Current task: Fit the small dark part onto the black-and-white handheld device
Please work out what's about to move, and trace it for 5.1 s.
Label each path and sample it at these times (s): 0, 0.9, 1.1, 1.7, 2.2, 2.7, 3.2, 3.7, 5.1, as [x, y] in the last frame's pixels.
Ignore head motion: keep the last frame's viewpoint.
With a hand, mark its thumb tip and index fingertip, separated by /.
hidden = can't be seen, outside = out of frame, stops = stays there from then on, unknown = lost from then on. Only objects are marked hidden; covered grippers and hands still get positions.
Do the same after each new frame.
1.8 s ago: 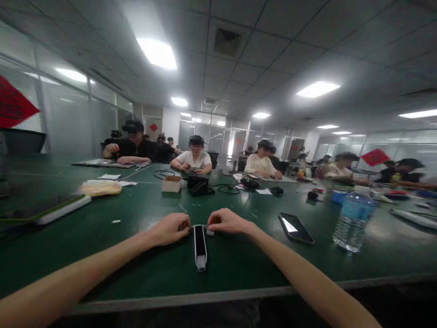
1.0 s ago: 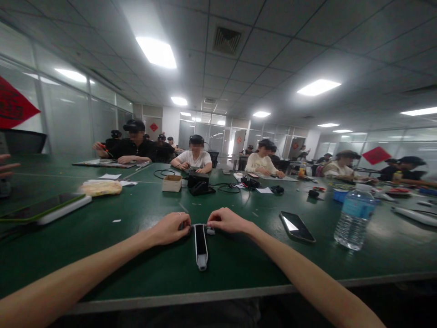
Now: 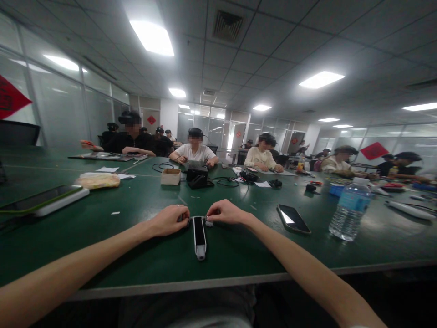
left hand: [188, 220]/[187, 221] [188, 220]/[187, 221] [189, 221]/[188, 222] [188, 221]/[187, 222] [188, 218]/[187, 220] [187, 212]/[188, 212] [193, 216]/[194, 216] [195, 216]/[197, 216] [189, 219]/[190, 219]
right hand: [208, 221]/[207, 219] [208, 217]/[207, 218] [209, 214]/[208, 216] [213, 215]/[207, 219] [236, 208]/[238, 209] [218, 206]/[214, 203] [200, 215]/[195, 213] [197, 217]/[195, 214] [202, 219]/[199, 219]

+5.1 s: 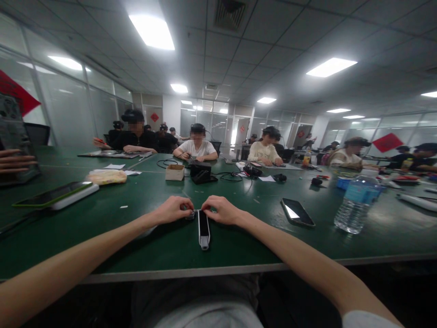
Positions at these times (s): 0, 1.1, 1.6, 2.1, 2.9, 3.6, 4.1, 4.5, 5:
right hand: [205, 212]/[202, 212] [205, 212]/[201, 212] [205, 212]/[202, 212] [205, 211]/[201, 212] [205, 211]/[201, 212] [205, 212]/[201, 212] [205, 212]/[201, 212] [198, 221]/[196, 218] [196, 226]/[197, 225]

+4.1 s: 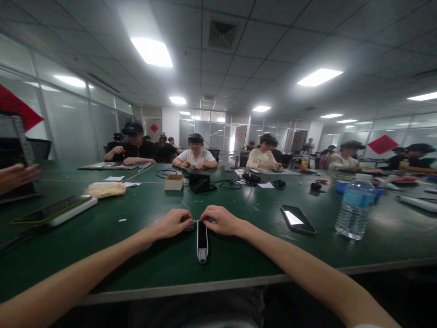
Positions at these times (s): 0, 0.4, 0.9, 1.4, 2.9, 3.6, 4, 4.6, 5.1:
black-and-white handheld device: [202, 241] [203, 242] [203, 245] [203, 246] [259, 213] hidden hidden hidden hidden
small dark gray part: [191, 225] [190, 226] [191, 226] [190, 226] [244, 206] [261, 198] stops
right hand: [205, 223]/[201, 223] [198, 232]/[196, 229] [196, 238]/[197, 237] [195, 238]/[196, 236] [248, 210]/[249, 205] [267, 201]/[262, 192] [265, 200]/[262, 195] stops

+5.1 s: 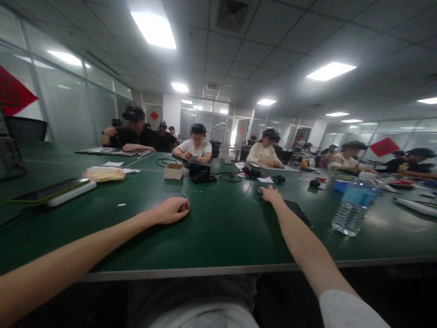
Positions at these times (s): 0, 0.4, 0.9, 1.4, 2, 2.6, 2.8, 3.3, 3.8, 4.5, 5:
right hand: [262, 194]/[260, 189] [262, 193]/[260, 188] [261, 194]/[260, 189] [262, 193]/[266, 184] [262, 191]/[274, 189] [263, 191]/[277, 187] [263, 192]/[274, 190] [262, 191]/[273, 190] [263, 192]/[274, 189] [262, 192]/[271, 191] [262, 191]/[276, 188]

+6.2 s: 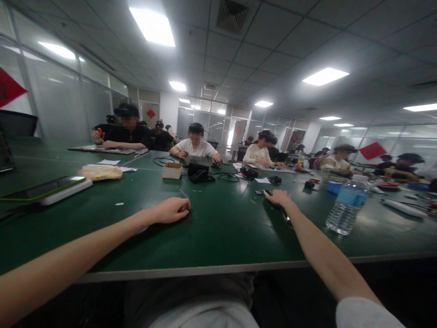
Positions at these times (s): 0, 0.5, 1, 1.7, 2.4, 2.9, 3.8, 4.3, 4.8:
black-and-white handheld device: [274, 200] [270, 197] [270, 195] [269, 193] [269, 192] [266, 195] [269, 192] [268, 191] [251, 187]
right hand: [266, 196]/[273, 196] [264, 195]/[270, 195] [266, 194]/[271, 194] [268, 194]/[270, 189] [265, 191]/[269, 189] [264, 192]/[266, 194] [271, 189]/[271, 193] [271, 189]/[273, 194] [251, 186]/[251, 187]

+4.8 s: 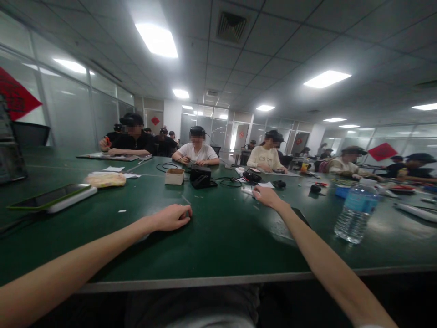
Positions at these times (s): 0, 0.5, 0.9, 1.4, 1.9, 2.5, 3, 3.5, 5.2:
black-and-white handheld device: [253, 192] [210, 218] [208, 229] [194, 230] stops
left hand: [189, 220]/[191, 218] [193, 218]/[194, 209] [187, 217]/[194, 214] [190, 214]/[189, 215] [105, 188]/[89, 179] unknown
right hand: [254, 192]/[254, 192] [211, 216]/[210, 213] [209, 225]/[204, 224] [208, 220]/[206, 216] [207, 218]/[208, 223] [208, 219]/[208, 224] [208, 220]/[208, 224] [208, 220]/[207, 222] [214, 215]/[214, 215]

